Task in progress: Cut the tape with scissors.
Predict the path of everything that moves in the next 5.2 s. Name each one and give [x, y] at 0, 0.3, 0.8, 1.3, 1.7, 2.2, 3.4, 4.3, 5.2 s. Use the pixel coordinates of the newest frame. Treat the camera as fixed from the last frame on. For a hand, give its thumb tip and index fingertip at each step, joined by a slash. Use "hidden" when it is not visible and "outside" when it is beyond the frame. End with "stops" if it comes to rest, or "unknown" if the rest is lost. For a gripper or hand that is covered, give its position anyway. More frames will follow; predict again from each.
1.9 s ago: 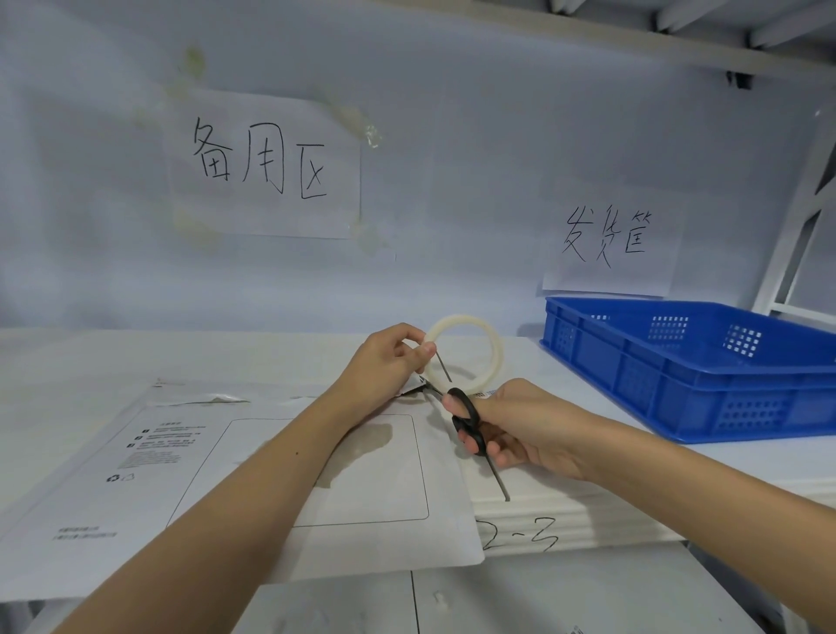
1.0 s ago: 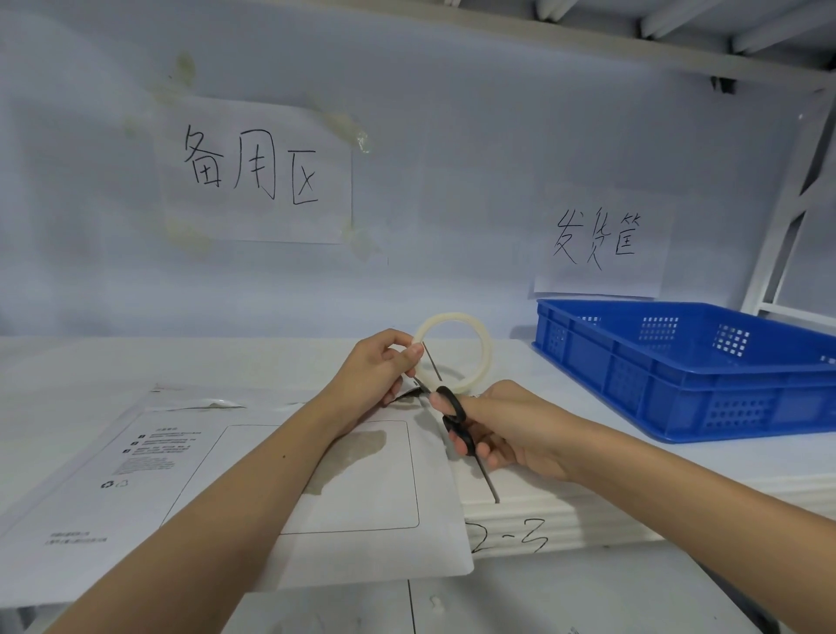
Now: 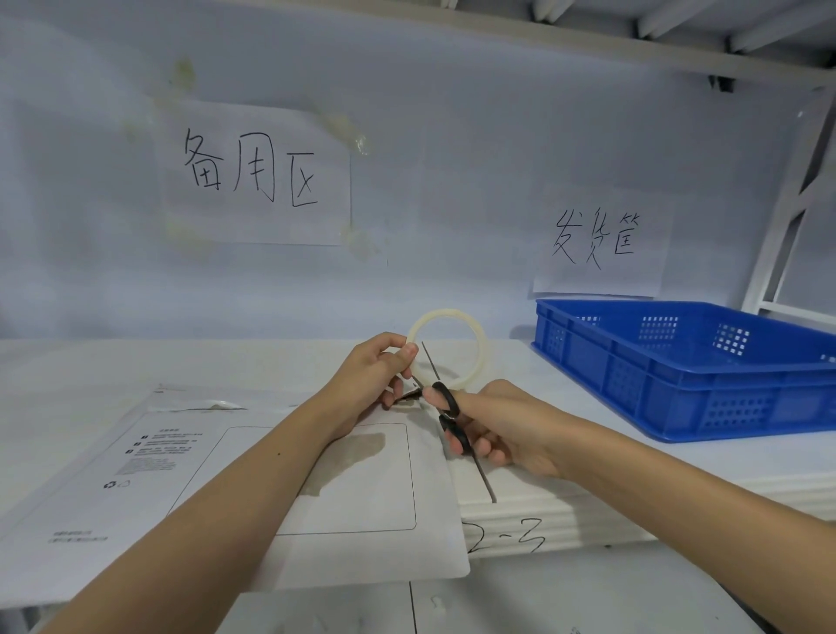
roll of pale tape: [447, 349] [448, 347] [445, 344] [440, 338] [440, 338] [445, 342] [444, 335] [448, 342] [384, 320]
black-handled scissors: [441, 407] [445, 406] [446, 410] [465, 409] [460, 410] [465, 417] [464, 409] [535, 388] [618, 385]
white and orange express envelope: [232, 490] [232, 490] [232, 490] [232, 490] [232, 490] [232, 490] [232, 490] [232, 490] [263, 486]
left hand: [414, 345]/[416, 355] [413, 344]/[417, 354] [412, 342]/[419, 353] [410, 338]/[416, 347] [410, 336]/[416, 347] [413, 338]/[420, 351] [414, 335]/[420, 344] [415, 337]/[421, 350] [356, 327]/[365, 336]
right hand: [420, 394]/[444, 430] [423, 395]/[447, 431] [430, 397]/[463, 433] [450, 398]/[480, 433] [437, 403]/[479, 440] [438, 415]/[483, 440] [435, 411]/[480, 448] [563, 379]/[554, 384] [410, 416]/[452, 443]

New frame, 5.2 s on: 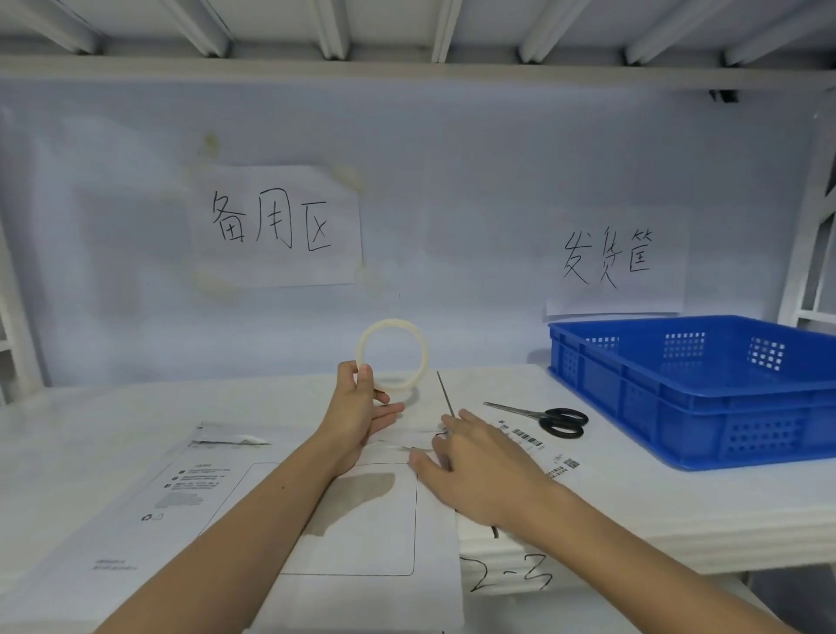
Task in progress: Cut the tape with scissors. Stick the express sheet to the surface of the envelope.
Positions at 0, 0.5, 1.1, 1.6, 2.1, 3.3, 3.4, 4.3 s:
roll of pale tape: [392, 354] [279, 373] [268, 380] [376, 366] [465, 391] hidden hidden hidden
white and orange express envelope: [268, 523] [298, 518] [288, 518] [287, 529] stops
printed shipping label: [532, 446] [532, 446] [532, 446] [532, 446] [532, 446] [439, 410] [420, 416] [389, 440]
left hand: [365, 363]/[375, 371] [248, 375]/[256, 385] [242, 387]/[253, 394] [341, 364]/[348, 380] [380, 448]/[378, 428] [387, 390]/[406, 402] [368, 392]/[383, 401] [415, 421]/[407, 419]
right hand: [415, 449]/[458, 476] [417, 450]/[456, 469] [422, 454]/[466, 464] [413, 371]/[425, 361] [496, 398]/[490, 402] [471, 389]/[459, 405] [473, 396]/[458, 413] [416, 406]/[399, 425]

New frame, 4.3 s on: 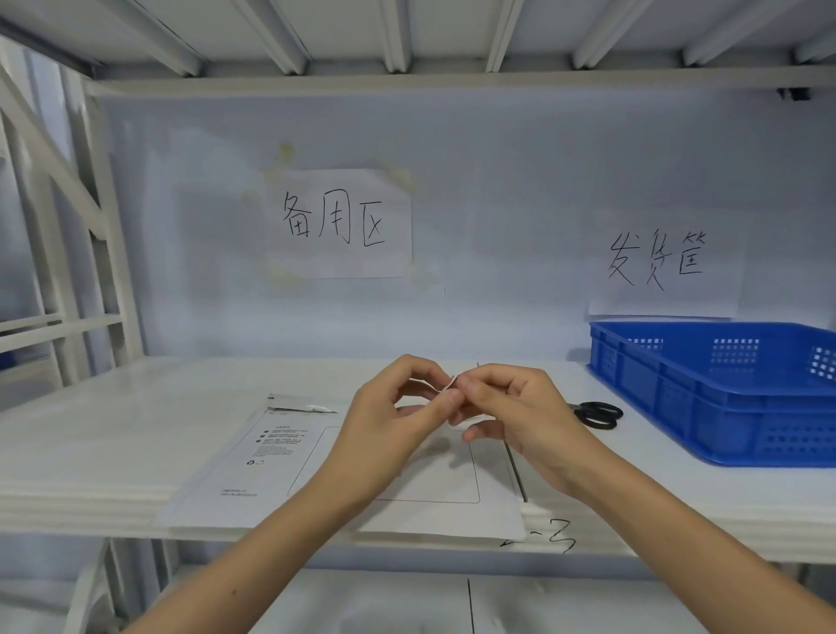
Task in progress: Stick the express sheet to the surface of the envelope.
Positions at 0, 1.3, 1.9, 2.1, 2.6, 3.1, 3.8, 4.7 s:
printed shipping label: [441, 391] [466, 405] [467, 417] [463, 422] [421, 397] [365, 404] [427, 381] [390, 435]
translucent label backing paper: hidden hidden hidden hidden [507, 396] [555, 427] stops
left hand: [458, 391]/[452, 389] [469, 407]/[473, 406] [468, 392]/[472, 392] [458, 393]/[464, 400] [374, 387]/[385, 396] [339, 372]/[341, 383] [376, 397]/[379, 399] [332, 447]/[334, 449]
right hand: [460, 378]/[444, 395] [468, 391]/[466, 401] [469, 398]/[469, 407] [465, 400]/[468, 411] [547, 388]/[552, 403] [657, 415]/[654, 429] [461, 376]/[453, 396] [447, 427]/[444, 422]

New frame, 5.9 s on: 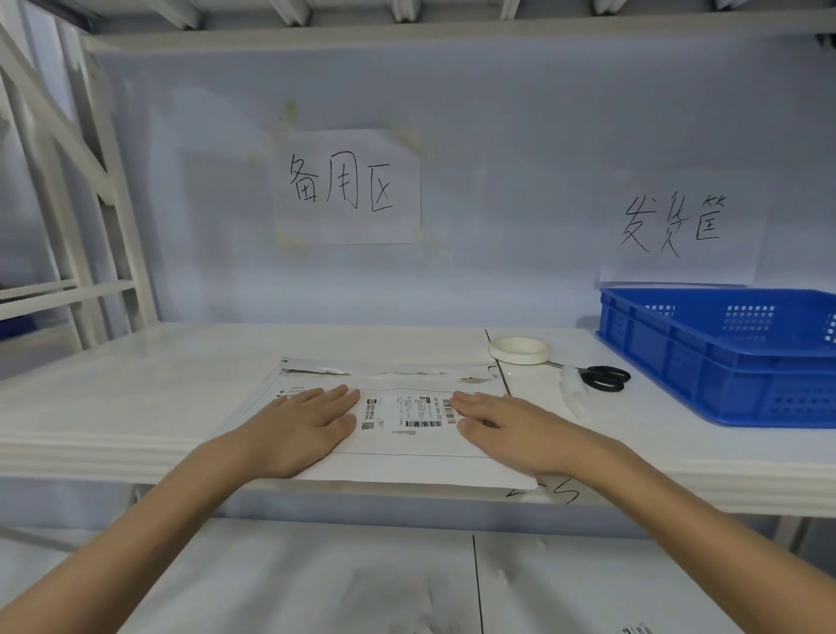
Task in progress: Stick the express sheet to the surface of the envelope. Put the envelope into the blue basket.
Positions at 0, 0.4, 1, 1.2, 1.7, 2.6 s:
white and orange express envelope: [372, 425] [389, 423] [451, 184] [497, 267] [657, 316] [832, 297]
printed shipping label: [409, 412] [427, 411] hidden hidden hidden hidden
left hand: [354, 413]/[360, 386] [358, 475]/[395, 425] [357, 254]/[386, 272] [408, 324]/[421, 325] [459, 247]/[467, 244] [740, 294]/[700, 322]
right hand: [458, 417]/[445, 394] [518, 363]/[496, 363] [548, 295]/[558, 262] [558, 339]/[560, 318] [826, 283]/[769, 272] outside

